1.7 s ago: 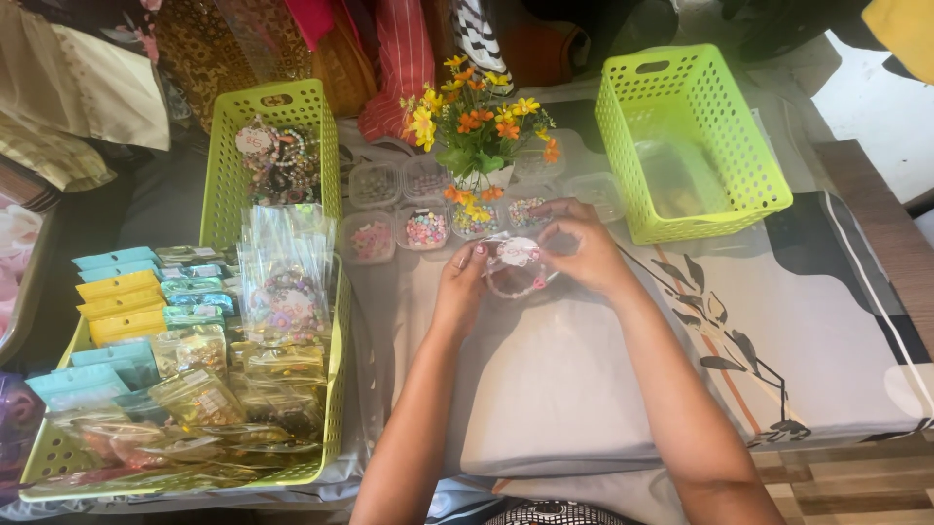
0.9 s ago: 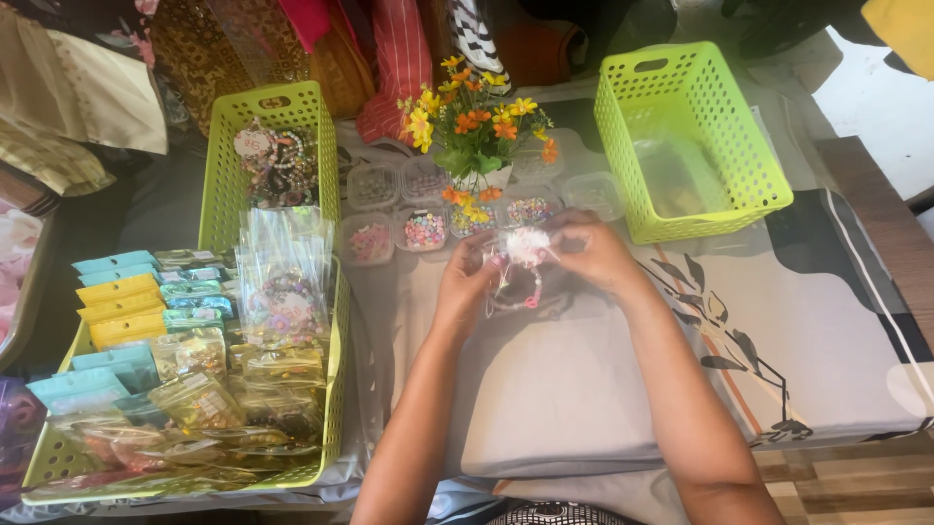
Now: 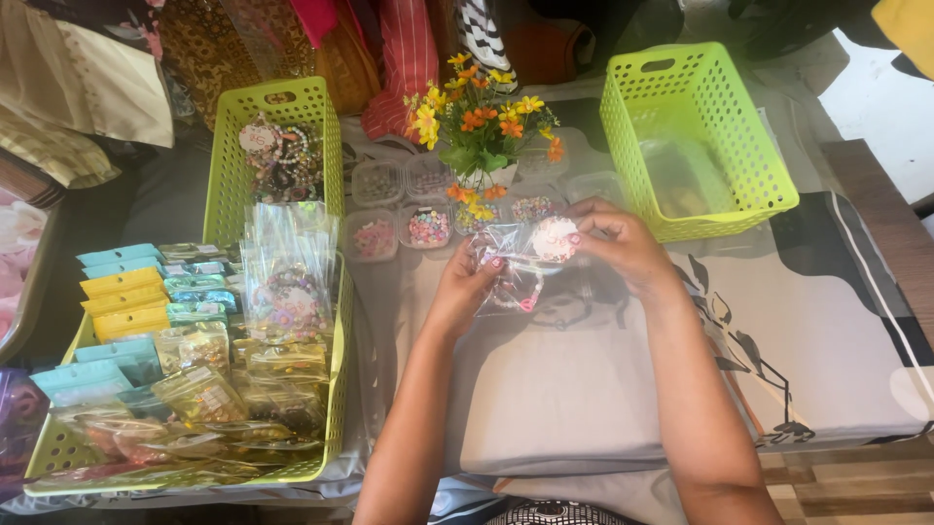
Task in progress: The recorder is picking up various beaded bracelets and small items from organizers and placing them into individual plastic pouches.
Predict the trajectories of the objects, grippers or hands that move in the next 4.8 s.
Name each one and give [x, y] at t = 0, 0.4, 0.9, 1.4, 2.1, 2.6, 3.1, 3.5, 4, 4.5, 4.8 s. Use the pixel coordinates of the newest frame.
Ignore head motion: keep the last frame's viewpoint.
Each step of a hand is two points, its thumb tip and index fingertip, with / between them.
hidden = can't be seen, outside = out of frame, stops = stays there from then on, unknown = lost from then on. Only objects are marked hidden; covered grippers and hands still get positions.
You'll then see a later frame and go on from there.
clear pouch with pink bracelet and round tag: [522, 265] [520, 261] [520, 270] [517, 267] [516, 271] [517, 266] [518, 266] [511, 264] [543, 270] [503, 289] [291, 346]
left hand: [498, 262]/[497, 238] [500, 259]/[489, 233] [517, 269]/[507, 244] [512, 261]/[493, 231] [509, 258]/[500, 236] [507, 259]/[498, 234] [504, 257]/[494, 233] [512, 262]/[497, 234] [511, 283]/[505, 247] [480, 281]/[477, 268] [280, 318]/[272, 298]
right hand: [572, 244]/[573, 246] [556, 263]/[552, 244] [562, 267]/[548, 251] [542, 260]/[549, 254] [542, 268]/[539, 243] [546, 254]/[543, 226] [558, 265]/[542, 253] [538, 273]/[533, 258] [569, 237]/[566, 199] [581, 234]/[572, 188] [506, 290]/[488, 281]

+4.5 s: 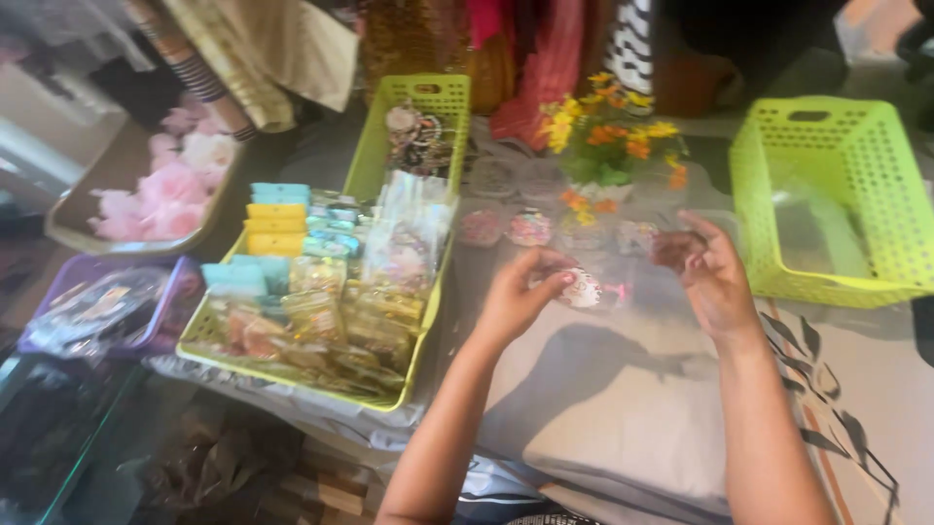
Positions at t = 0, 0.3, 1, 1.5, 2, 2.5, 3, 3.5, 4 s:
clear pouch with pink bracelet and round tag: [598, 287] [417, 276] [324, 280] [329, 272] stops
clear plastic pouch: hidden hidden hidden hidden hidden hidden hidden [715, 239] [624, 278]
left hand: [572, 281]/[572, 269] [400, 262]/[398, 244] [321, 261]/[316, 260] [304, 258]/[291, 236] [542, 336]/[549, 294] [624, 304]/[626, 292] [623, 310]/[628, 298] [600, 268]/[636, 279] [604, 288]/[623, 269]
right hand: [685, 260]/[687, 215] [591, 300]/[575, 288] [579, 307]/[567, 300] [573, 322]/[562, 311] [596, 314]/[588, 294] [790, 257]/[842, 238] [810, 249]/[815, 234] [725, 260]/[713, 244] [632, 295]/[639, 243]

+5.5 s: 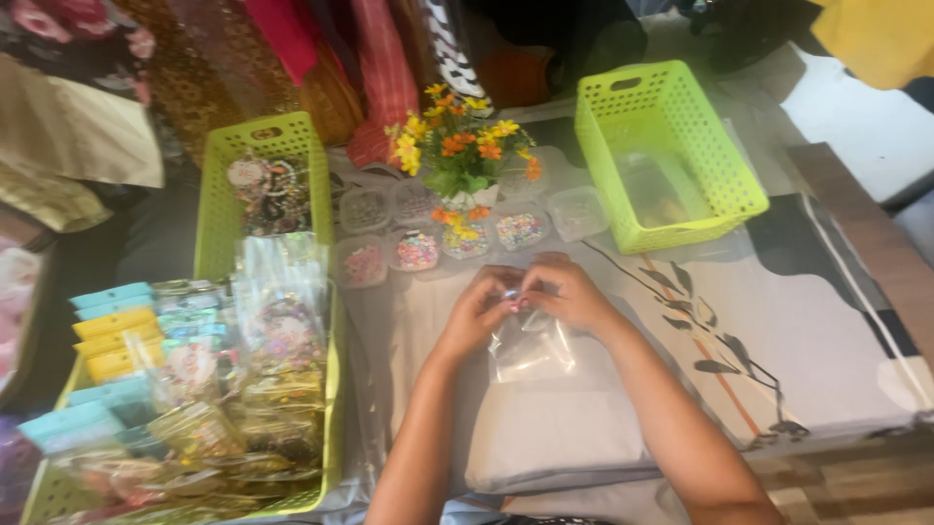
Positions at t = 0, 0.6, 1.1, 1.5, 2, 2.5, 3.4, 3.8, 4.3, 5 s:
clear plastic pouch: [531, 338] [530, 342] [540, 348] [542, 361] [534, 352] [546, 348] [538, 342] [534, 321] [534, 307] [508, 284]
pale and brown beaded bracelet: hidden hidden hidden [289, 183] [298, 169] [511, 269] [508, 316] [530, 329] [536, 324] [511, 287]
left hand: [517, 304]/[509, 296] [418, 234]/[428, 230] [277, 146]/[269, 140] [318, 207]/[306, 201] [299, 158]/[294, 156] [501, 258]/[513, 230] [502, 297]/[505, 288] [509, 285]/[510, 280] [515, 313]/[518, 302] [504, 293]/[494, 272]
right hand: [521, 299]/[530, 291] [523, 313]/[530, 307] [522, 321]/[531, 315] [518, 332]/[530, 325] [519, 328]/[525, 324] [513, 326]/[515, 321] [511, 318]/[520, 303] [517, 307]/[528, 297] [528, 293]/[538, 287] [522, 288]/[518, 249]

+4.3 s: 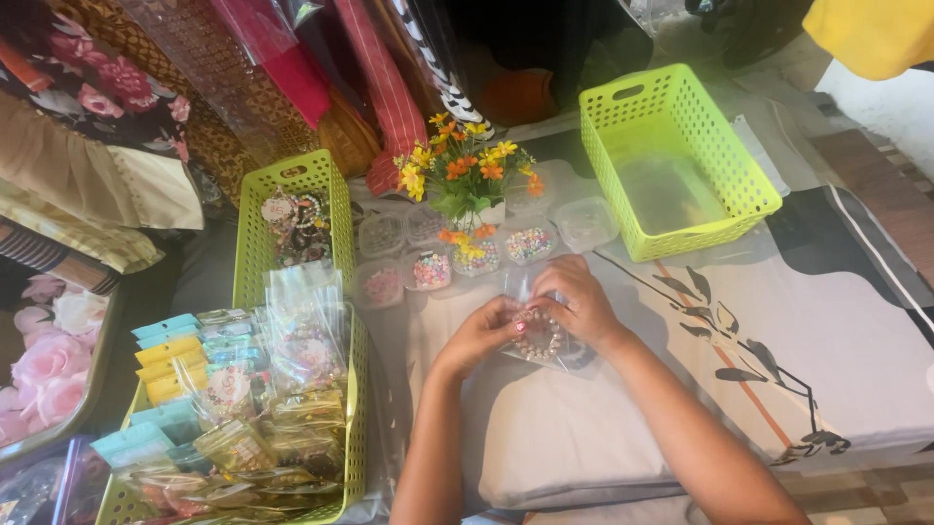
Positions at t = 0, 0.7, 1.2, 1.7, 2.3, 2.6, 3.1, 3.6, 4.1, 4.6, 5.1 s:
clear plastic pouch: [540, 318] [515, 297] [519, 296] [383, 395] [252, 384] [260, 385] [262, 382] [252, 386] [238, 393] stops
pale and brown beaded bracelet: [539, 335] [515, 300] [518, 296] [386, 395] [253, 387] [262, 391] [264, 387] [252, 392] [235, 398] stops
left hand: [524, 325]/[528, 313] [511, 306]/[501, 286] [521, 310]/[503, 279] [384, 414]/[369, 384] [227, 387]/[212, 383] [251, 392]/[237, 386] [262, 402]/[245, 397] [361, 299]/[346, 273] [561, 305]/[546, 297] stops
right hand: [529, 306]/[539, 299] [529, 299]/[523, 261] [541, 296]/[532, 265] [537, 282]/[527, 258] [538, 292]/[528, 283] [536, 296]/[526, 288] [531, 301]/[521, 293] [528, 308]/[520, 299] [592, 216]/[592, 178] [671, 204]/[691, 170] [687, 173]/[684, 147]

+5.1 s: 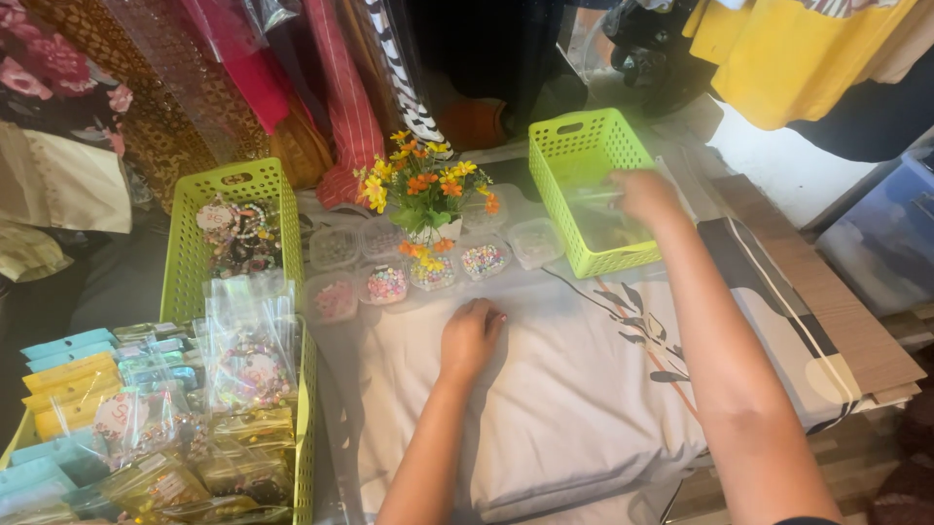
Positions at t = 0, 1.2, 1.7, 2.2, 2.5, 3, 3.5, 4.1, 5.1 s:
clear plastic pouch: [601, 207] [481, 312] [494, 333] [487, 348] [485, 366] [487, 367] [490, 360] [499, 357] [496, 354]
left hand: [501, 319]/[495, 315] [452, 305]/[476, 284] [485, 332]/[499, 312] [492, 335]/[480, 282] [482, 325]/[478, 319] [479, 320]/[476, 327] [473, 317]/[468, 321] [432, 284]/[437, 285] [192, 274]/[184, 269]
right hand: [612, 206]/[610, 184] [509, 287]/[511, 272] [497, 317]/[498, 311] [489, 320]/[494, 316] [485, 321]/[488, 322] [487, 330]/[490, 326] [491, 326]/[487, 318] [483, 331]/[496, 324] [482, 334]/[497, 327]

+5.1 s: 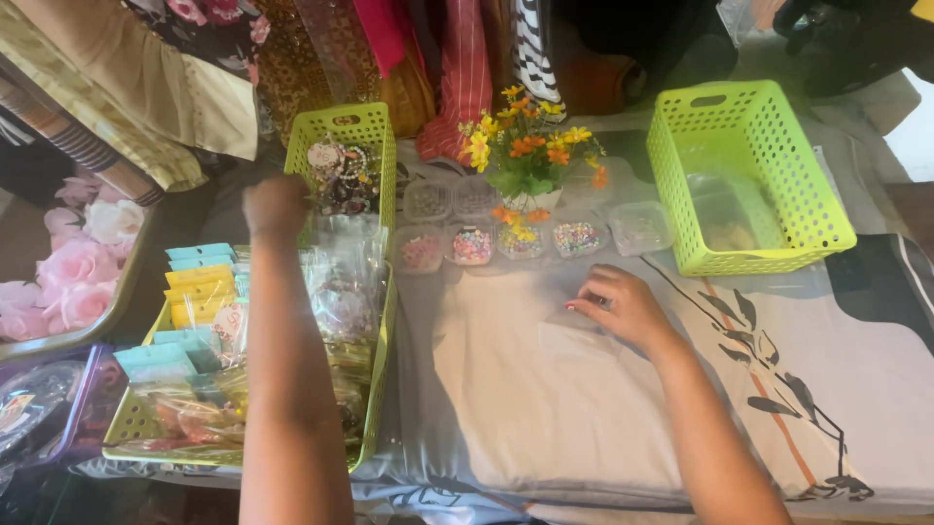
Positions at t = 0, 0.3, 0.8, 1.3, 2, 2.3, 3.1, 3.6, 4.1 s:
clear plastic pouch: [581, 330] [579, 327] [581, 325] [581, 323] [579, 320] [576, 319] [576, 298] [563, 272] [560, 287]
clear and white beaded bracelet: hidden hidden hidden [355, 157] [572, 251] [553, 269] [560, 300] [545, 292] [557, 291]
left hand: [308, 202]/[302, 197] [349, 221]/[336, 223] [329, 220]/[340, 217] [334, 144]/[337, 134] [571, 233]/[568, 232] [564, 258]/[555, 255] [564, 321]/[566, 292] [549, 292]/[548, 282] [550, 286]/[550, 280]
right hand: [570, 307]/[587, 302] [569, 309]/[584, 302] [571, 307]/[585, 301] [569, 307]/[581, 297] [574, 311]/[579, 298] [571, 310]/[583, 298] [588, 284]/[598, 281] [565, 295]/[569, 269] [573, 293]/[571, 260]

